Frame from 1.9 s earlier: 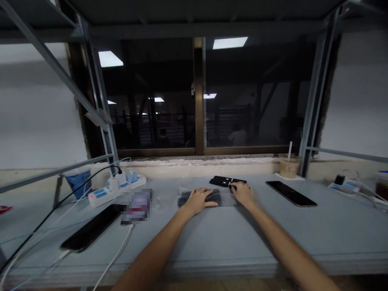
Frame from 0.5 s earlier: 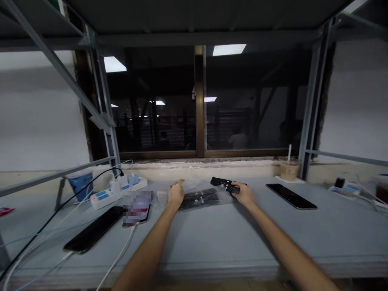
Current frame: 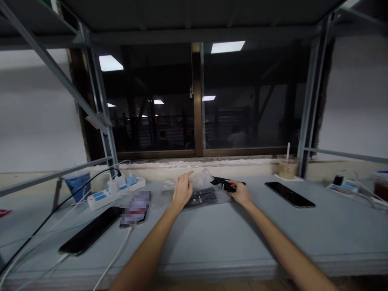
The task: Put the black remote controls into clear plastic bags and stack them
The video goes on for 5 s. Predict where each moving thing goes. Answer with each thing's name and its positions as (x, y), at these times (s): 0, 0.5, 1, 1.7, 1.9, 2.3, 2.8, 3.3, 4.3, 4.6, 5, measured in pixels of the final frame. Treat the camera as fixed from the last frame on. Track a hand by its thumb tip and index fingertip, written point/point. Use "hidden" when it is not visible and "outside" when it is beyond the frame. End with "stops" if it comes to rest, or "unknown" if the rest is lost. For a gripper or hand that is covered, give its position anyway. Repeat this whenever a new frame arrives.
black remote control: (225, 184) (222, 182) (222, 172) (218, 169) (216, 171) (217, 170) (225, 172) (226, 175) (223, 183) (219, 183) (210, 184)
clear plastic bag: (193, 180) (196, 194) (190, 189) (185, 189) (186, 191) (183, 188) (184, 186) (185, 187) stops
left hand: (188, 184)/(193, 174) (214, 213)/(211, 189) (202, 191)/(206, 188) (191, 191)/(196, 189) (193, 192)/(198, 189) (189, 190)/(194, 189) (189, 189)/(196, 184) (191, 192)/(197, 182) (209, 194)/(206, 190) (207, 193)/(203, 191) (201, 190)/(200, 186)
right hand: (231, 193)/(228, 182) (231, 188)/(224, 182) (230, 176)/(227, 170) (232, 179)/(225, 179) (231, 181)/(223, 182) (230, 177)/(226, 177) (237, 171)/(241, 169) (242, 174)/(242, 174) (235, 174)/(235, 174) (232, 172)/(229, 174) (223, 174)/(215, 174)

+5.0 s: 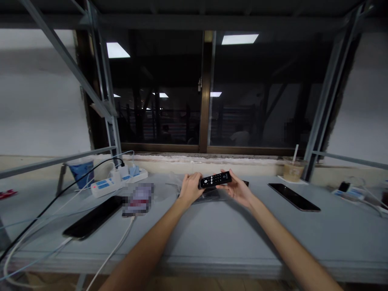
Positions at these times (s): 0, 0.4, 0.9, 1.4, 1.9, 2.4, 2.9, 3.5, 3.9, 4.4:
black remote control: (214, 180) (205, 185) (204, 185) (212, 176) (215, 176) (219, 177) (218, 177) (210, 178) (205, 182) (199, 186)
clear plastic bag: (188, 184) (191, 184) (191, 183) (199, 177) (201, 177) (203, 180) (202, 180) (201, 179) (202, 182) (199, 186)
left hand: (204, 185)/(203, 181) (203, 185)/(206, 181) (205, 184)/(207, 180) (195, 181)/(197, 174) (195, 183)/(200, 174) (193, 184)/(201, 177) (199, 186)/(202, 177) (193, 182)/(197, 176) (200, 184)/(202, 180) (206, 190)/(212, 180)
right hand: (229, 171)/(220, 171) (220, 180)/(212, 174) (217, 180)/(207, 178) (225, 172)/(221, 169) (225, 174)/(225, 169) (229, 171)/(229, 166) (230, 171)/(228, 166) (229, 173)/(218, 171) (222, 178)/(215, 176) (216, 182)/(214, 181)

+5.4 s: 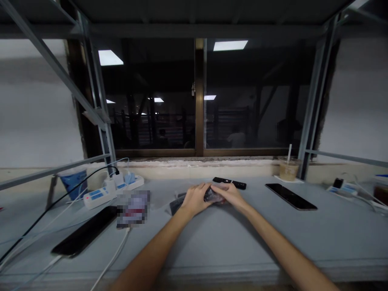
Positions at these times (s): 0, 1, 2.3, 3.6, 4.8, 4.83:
black remote control: (194, 201) (200, 209) (203, 202) stops
clear plastic bag: (196, 201) (203, 209) (206, 202) stops
clear plastic bag: hidden (182, 193) (182, 193) (167, 194) (182, 178) (182, 178)
left hand: (216, 200)/(213, 184) (202, 188)/(202, 188) (215, 196)/(209, 188) (181, 184)/(181, 185) (185, 175)/(188, 175) (186, 175)/(190, 175)
right hand: (213, 185)/(213, 191) (222, 199)/(227, 205) (234, 184)/(237, 185) (232, 187)/(232, 183) (235, 188)/(231, 180) (235, 188)/(231, 180)

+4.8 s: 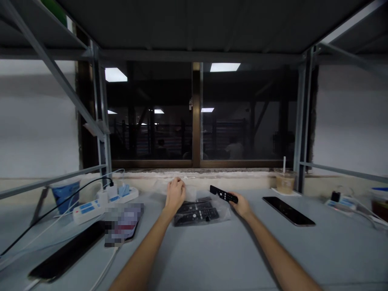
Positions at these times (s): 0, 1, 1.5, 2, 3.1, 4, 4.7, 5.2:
black remote control: (224, 195) (219, 179) (216, 182) (217, 177) (225, 193) (221, 193) (213, 196) (212, 196)
clear plastic bag: (177, 191) (180, 196) (182, 199) (183, 200) (185, 203) (179, 206) (174, 205) (175, 205)
right hand: (232, 201)/(228, 193) (234, 186)/(221, 182) (230, 186)/(217, 184) (224, 183)/(225, 177) (239, 182)/(234, 185) (234, 182)/(232, 185) (227, 187)/(223, 187) (216, 190)/(217, 191)

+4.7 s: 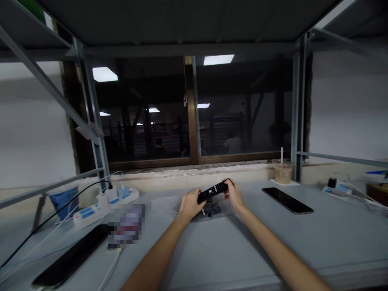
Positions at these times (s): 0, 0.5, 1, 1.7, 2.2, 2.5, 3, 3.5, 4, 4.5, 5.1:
black remote control: (213, 192) (212, 192) (205, 195) (203, 199) (214, 190) (210, 184) (207, 185) (203, 189) (200, 193) (200, 196) (204, 193)
clear plastic bag: (175, 204) (176, 204) (176, 202) (176, 198) (189, 195) (188, 193) (188, 194) (185, 197) (184, 199) (185, 198) (181, 202)
left hand: (204, 201)/(202, 195) (202, 200)/(201, 195) (200, 200)/(203, 190) (207, 201)/(211, 188) (197, 199)/(199, 188) (201, 195)/(197, 185) (201, 195)/(198, 185) (200, 196)/(199, 184) (200, 200)/(202, 187) (197, 201)/(204, 187) (206, 200)/(202, 185)
right hand: (226, 182)/(222, 182) (216, 185)/(216, 186) (210, 189)/(206, 187) (208, 197)/(204, 192) (229, 176)/(216, 183) (226, 177)/(219, 182) (221, 177)/(215, 182) (218, 183)/(215, 183) (214, 187)/(210, 186) (207, 196)/(207, 194) (216, 181)/(212, 184)

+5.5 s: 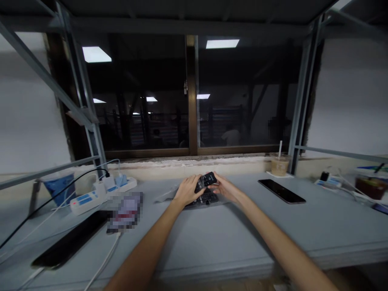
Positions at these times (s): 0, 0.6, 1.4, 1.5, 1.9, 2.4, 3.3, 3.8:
black remote control: (200, 184) (198, 189) (199, 186) (201, 187) (202, 189) (204, 195) (202, 213) (202, 214)
clear plastic bag: (180, 192) (185, 191) (196, 186) (198, 187) (201, 189) (204, 195) (202, 213) (202, 214)
left hand: (204, 188)/(202, 177) (209, 191)/(207, 179) (208, 191)/(204, 180) (210, 191)/(205, 181) (213, 191)/(207, 182) (219, 193)/(215, 184) (234, 218)/(227, 204) (232, 214)/(232, 204)
right hand: (213, 173)/(206, 174) (207, 179)/(204, 176) (212, 174)/(214, 182) (214, 172)/(216, 183) (215, 172)/(213, 176) (222, 168)/(217, 171) (215, 178)/(214, 183) (214, 179)/(212, 184)

